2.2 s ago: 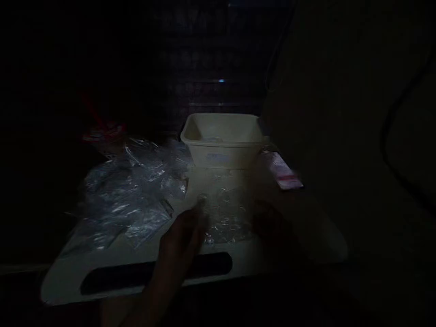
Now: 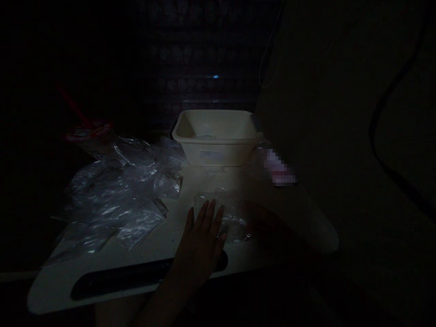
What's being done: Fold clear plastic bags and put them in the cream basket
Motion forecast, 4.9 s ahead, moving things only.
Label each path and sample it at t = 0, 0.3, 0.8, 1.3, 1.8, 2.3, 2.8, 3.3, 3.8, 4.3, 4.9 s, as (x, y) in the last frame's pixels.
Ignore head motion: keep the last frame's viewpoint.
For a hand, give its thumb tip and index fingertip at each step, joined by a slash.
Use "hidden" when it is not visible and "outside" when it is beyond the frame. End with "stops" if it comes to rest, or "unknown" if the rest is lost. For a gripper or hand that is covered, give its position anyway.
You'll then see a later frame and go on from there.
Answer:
clear plastic bag: (229, 215) (230, 216) (231, 215) (230, 215) (229, 214) (220, 204) (225, 216) (220, 212) (224, 215) (219, 213) (222, 215)
right hand: (250, 221)/(244, 205) (255, 228)/(252, 207) (241, 206)/(242, 187) (245, 202)/(244, 186) (245, 206)/(242, 190) (213, 237)/(216, 207) (234, 226)/(237, 205) (217, 227)/(220, 200) (232, 217)/(234, 196) (219, 219)/(217, 198) (230, 216)/(231, 195)

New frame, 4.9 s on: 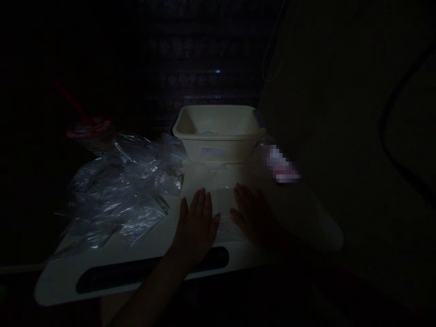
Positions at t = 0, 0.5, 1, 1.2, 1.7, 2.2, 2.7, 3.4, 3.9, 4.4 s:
clear plastic bag: (223, 213) (224, 213) (224, 211) (225, 211) (232, 213) (227, 212) (231, 202) (212, 200) stops
left hand: (218, 217)/(211, 196) (218, 218)/(208, 196) (224, 223)/(219, 199) (224, 223)/(216, 198) (228, 232)/(228, 204) (231, 242)/(241, 234) (217, 212)/(221, 213) (205, 190)/(206, 186) (202, 188)/(205, 185) (199, 187)/(201, 185)
right hand: (232, 213)/(233, 192) (237, 211)/(237, 192) (229, 217)/(229, 195) (234, 215)/(234, 193) (244, 208)/(242, 186) (249, 206)/(249, 185) (267, 176)/(244, 174) (232, 185)/(228, 184) stops

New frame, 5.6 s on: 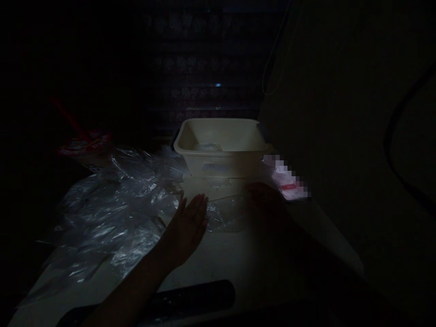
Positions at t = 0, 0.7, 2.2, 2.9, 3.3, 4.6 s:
clear plastic bag: (223, 213) (206, 214) (220, 214) (216, 212) (212, 209) (205, 205)
right hand: (252, 194)/(245, 190) (201, 232)/(205, 203) (233, 212)/(241, 192) (225, 209)/(219, 200) (221, 207)/(227, 206) unknown

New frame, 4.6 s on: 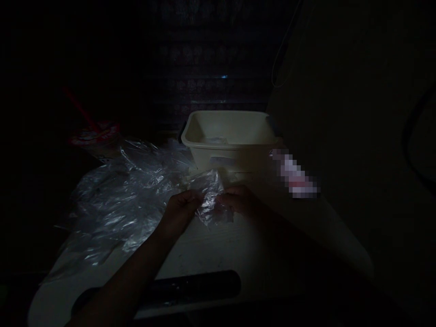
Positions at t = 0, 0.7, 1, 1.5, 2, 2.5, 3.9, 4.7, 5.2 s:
clear plastic bag: (211, 198) (210, 200) (210, 202) (210, 203) (214, 203) stops
left hand: (205, 198)/(204, 204) (207, 201)/(213, 203) (208, 197)/(212, 201) (206, 203)/(208, 199) (200, 205)/(207, 204) (214, 215)/(217, 194) (215, 221)/(218, 199) (214, 225)/(212, 202) (207, 214)/(205, 192)

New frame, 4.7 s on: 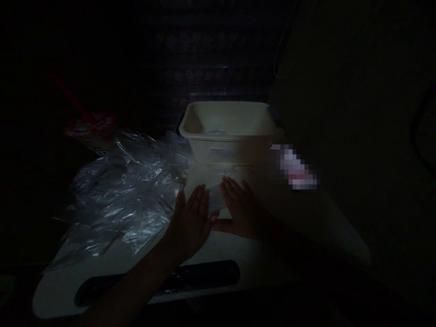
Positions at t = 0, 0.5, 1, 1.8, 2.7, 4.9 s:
clear plastic bag: (215, 199) (215, 196) (212, 199) (199, 197) (202, 190) (204, 128)
left hand: (213, 217)/(211, 194) (206, 206)/(204, 185) (206, 202)/(205, 188) (196, 191)/(198, 193) (191, 189)/(190, 189) (181, 132)/(180, 125)
right hand: (213, 226)/(218, 188) (223, 198)/(211, 181) (219, 196)/(218, 195) (201, 201)/(196, 191) (210, 185)/(215, 192) (194, 121)/(193, 122)

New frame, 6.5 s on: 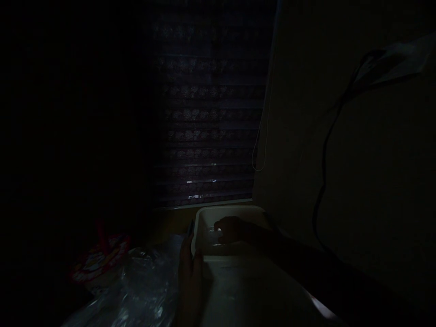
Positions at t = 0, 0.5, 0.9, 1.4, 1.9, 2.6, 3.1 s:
left hand: (196, 249)/(192, 235) (193, 246)/(191, 231) outside/(170, 296) outside outside outside outside
right hand: (220, 241)/(214, 232) (234, 216)/(228, 216) (245, 297)/(229, 290) outside outside outside unknown

